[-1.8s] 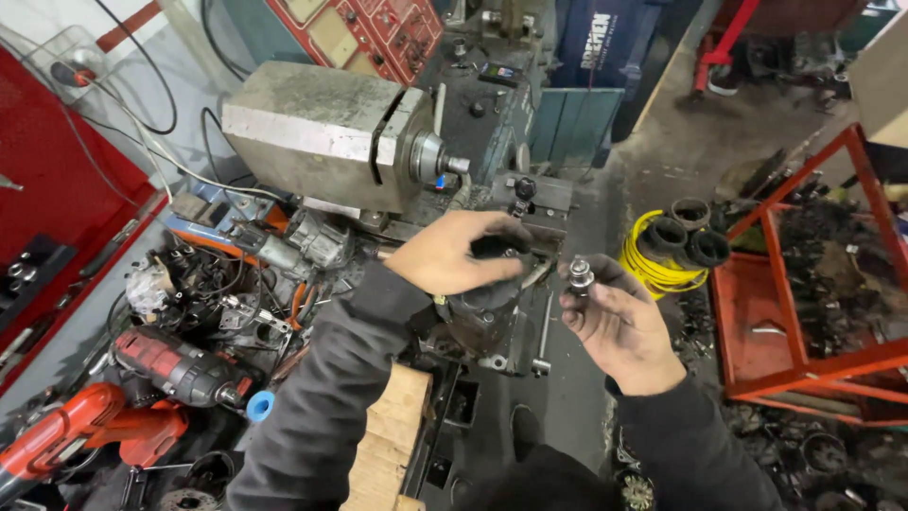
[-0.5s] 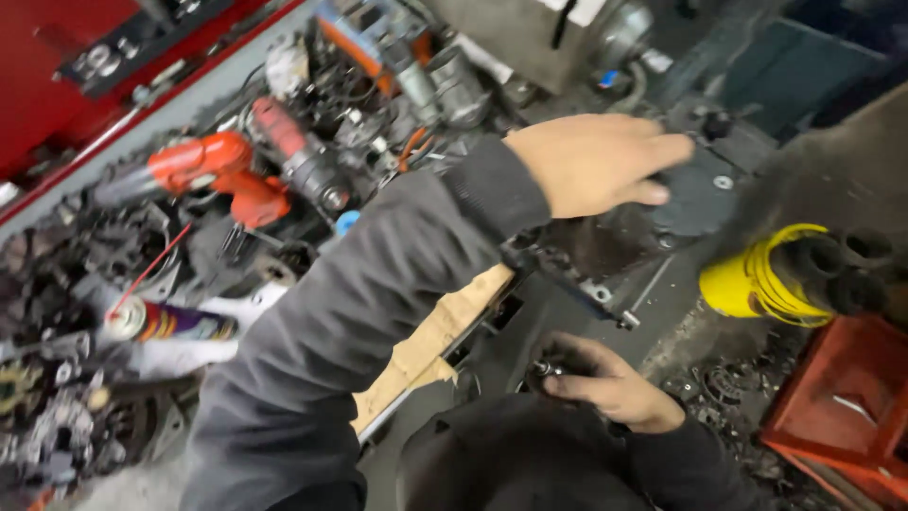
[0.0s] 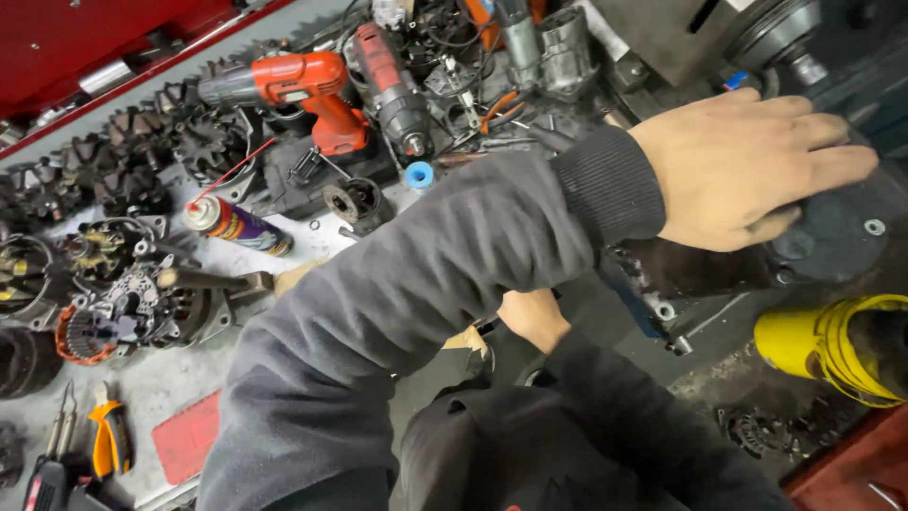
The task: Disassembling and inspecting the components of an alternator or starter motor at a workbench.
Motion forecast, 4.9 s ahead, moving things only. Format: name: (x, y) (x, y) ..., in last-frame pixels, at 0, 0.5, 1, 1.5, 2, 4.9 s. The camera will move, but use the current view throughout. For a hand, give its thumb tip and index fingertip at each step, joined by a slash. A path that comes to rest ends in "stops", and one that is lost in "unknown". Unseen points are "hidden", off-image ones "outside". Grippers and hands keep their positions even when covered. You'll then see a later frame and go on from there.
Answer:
small chrome socket: (542, 331) (521, 299) (505, 273) stops
left hand: (777, 200)/(861, 153) (875, 184)/(892, 123) (413, 283)/(416, 291) (430, 303)/(419, 293) (464, 305)/(456, 296) outside
right hand: (497, 319)/(505, 311) (513, 314)/(534, 315) (563, 359)/(562, 345) (613, 368)/(616, 351) (680, 421)/(674, 388) unknown

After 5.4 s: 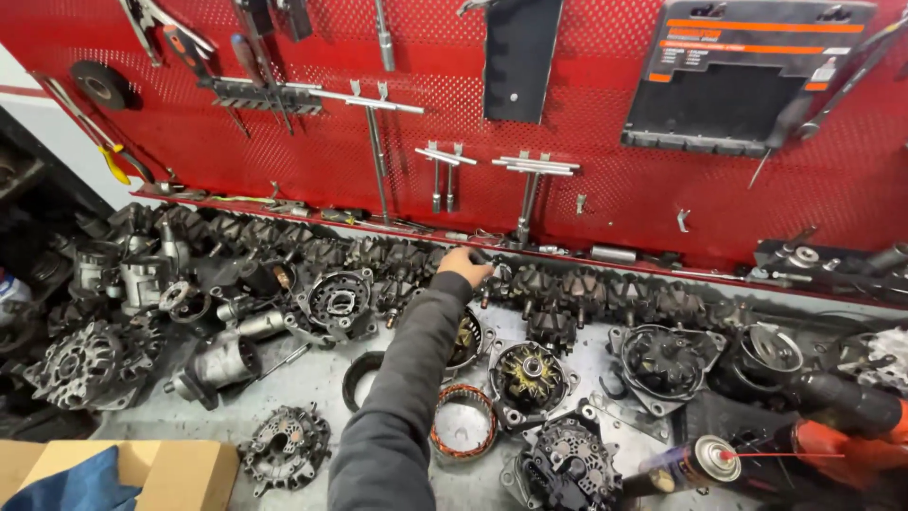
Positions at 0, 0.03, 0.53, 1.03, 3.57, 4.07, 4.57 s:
left hand: (488, 268)/(480, 265) (489, 269)/(480, 265) (470, 417)/(461, 408) outside unknown

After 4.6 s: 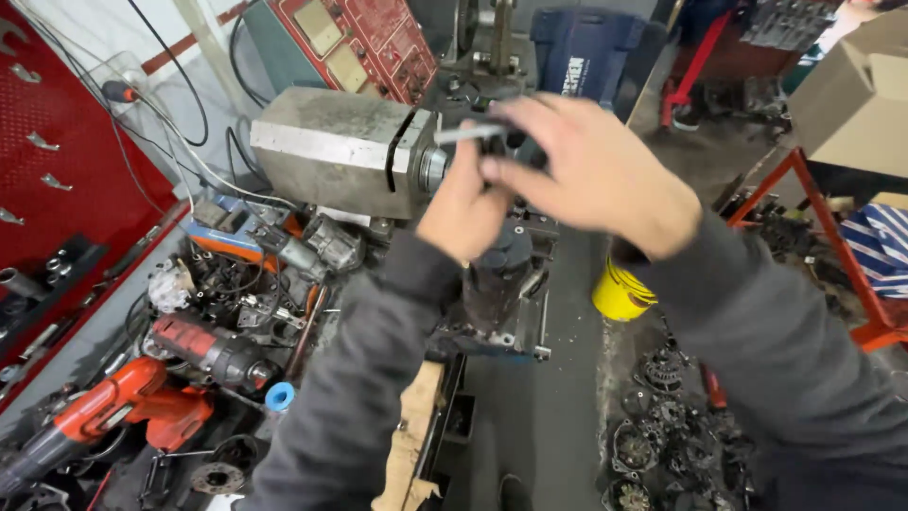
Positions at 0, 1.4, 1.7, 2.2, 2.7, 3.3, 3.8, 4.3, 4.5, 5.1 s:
steel T-handle socket wrench: (490, 142) hidden hidden hidden hidden hidden (533, 189) (492, 172) (462, 159) (474, 163)
left hand: (500, 187)/(482, 119) (533, 154)/(486, 77) (501, 124)/(483, 70) (508, 125)/(497, 78) (511, 115)/(494, 80) (535, 110)/(490, 79) (578, 101)/(505, 69) (614, 131)/(516, 75) (569, 126)/(541, 65) (530, 85)/(480, 144)
right hand: (494, 168)/(495, 109) (503, 137)/(503, 126) (453, 151)/(461, 129) (464, 146)/(468, 135) (468, 146)/(470, 139) (489, 160)/(502, 150) (482, 175)/(489, 169) (473, 203)/(467, 200) (508, 209)/(484, 174) (474, 197)/(457, 203)

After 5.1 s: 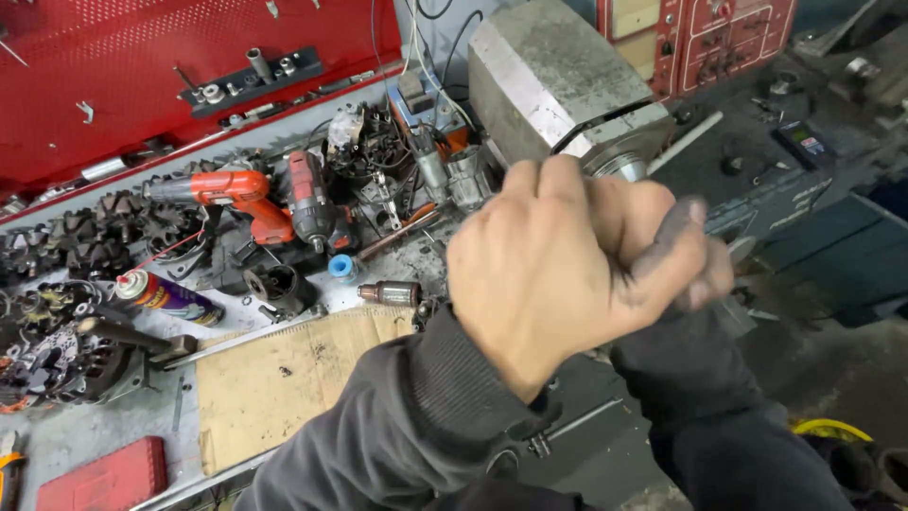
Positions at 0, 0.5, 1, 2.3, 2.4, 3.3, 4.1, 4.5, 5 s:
steel T-handle socket wrench: (576, 226) (586, 237) (561, 229) (628, 216) (627, 225) (620, 225) (604, 207) (593, 200) (579, 193)
left hand: (672, 202)/(566, 219) (581, 282)/(578, 264) (565, 279)/(581, 262) (625, 256)/(571, 176) (622, 239)/(572, 178) (532, 277)/(547, 234) (628, 278)/(620, 157) (596, 275)/(539, 120) (479, 285)/(472, 265)
right hand: (508, 268)/(508, 255) (590, 255)/(554, 212) (536, 170)/(577, 208) (674, 280)/(693, 242) (671, 279)/(695, 240) (591, 219)/(654, 234) (628, 237)/(621, 228) (631, 250)/(624, 131) (598, 170)/(615, 151)

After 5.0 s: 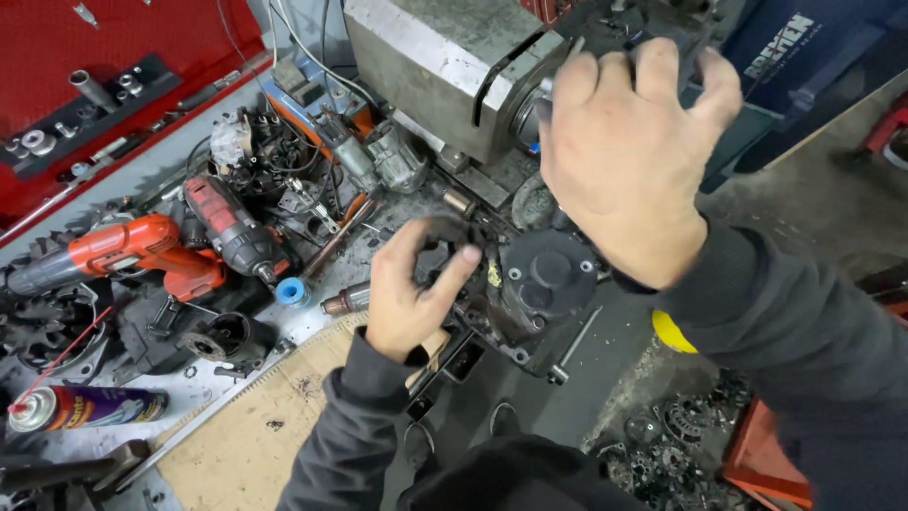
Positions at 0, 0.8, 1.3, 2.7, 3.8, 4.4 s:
steel T-handle socket wrench: (556, 128) (571, 161) (594, 179) (610, 158) (568, 163) (545, 158)
left hand: (477, 256)/(459, 240) (421, 265)/(417, 264) (560, 241)/(544, 207) (571, 214)/(584, 178) (579, 191)/(577, 179) (562, 180)/(568, 163)
right hand: (567, 100)/(585, 74) (673, 116)/(590, 149) (612, 86)/(588, 169) (574, 139)/(713, 108) (541, 146)/(628, 119) (559, 147)/(581, 116)

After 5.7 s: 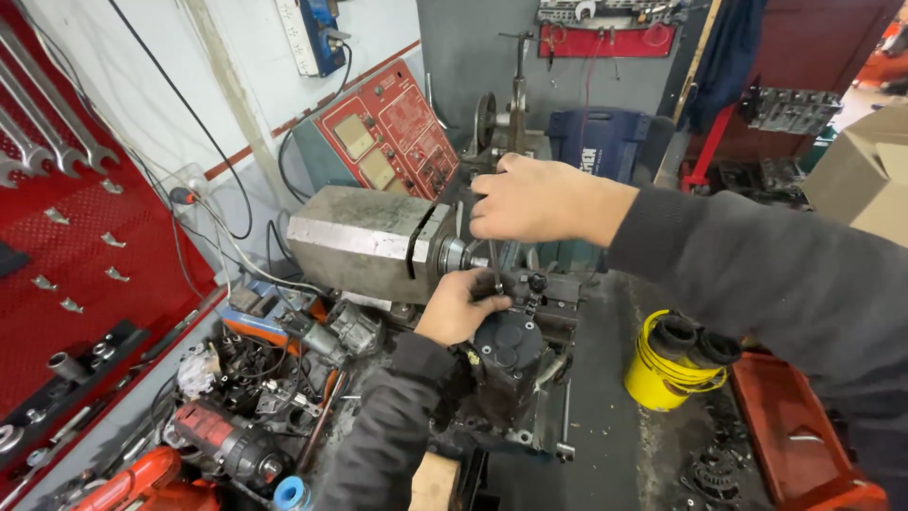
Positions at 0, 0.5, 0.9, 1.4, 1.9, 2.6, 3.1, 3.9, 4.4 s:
steel T-handle socket wrench: (494, 255) (504, 252) (495, 261) (488, 268) (515, 266) (502, 272) (499, 270) (495, 267) hidden
left hand: (508, 297)/(503, 286) (518, 305)/(505, 287) (513, 289)/(495, 268) (479, 270)/(488, 218) (558, 259)/(543, 249) (516, 291)/(498, 256) (536, 233)/(518, 250) (495, 198)/(538, 240) (527, 208)/(520, 228)
right hand: (498, 210)/(500, 219) (484, 242)/(537, 226) (508, 239)/(510, 241) (489, 243)/(475, 240) (570, 266)/(540, 214) (586, 376)/(583, 357) (548, 297)/(559, 242) (476, 285)/(514, 236) (518, 302)/(510, 260)

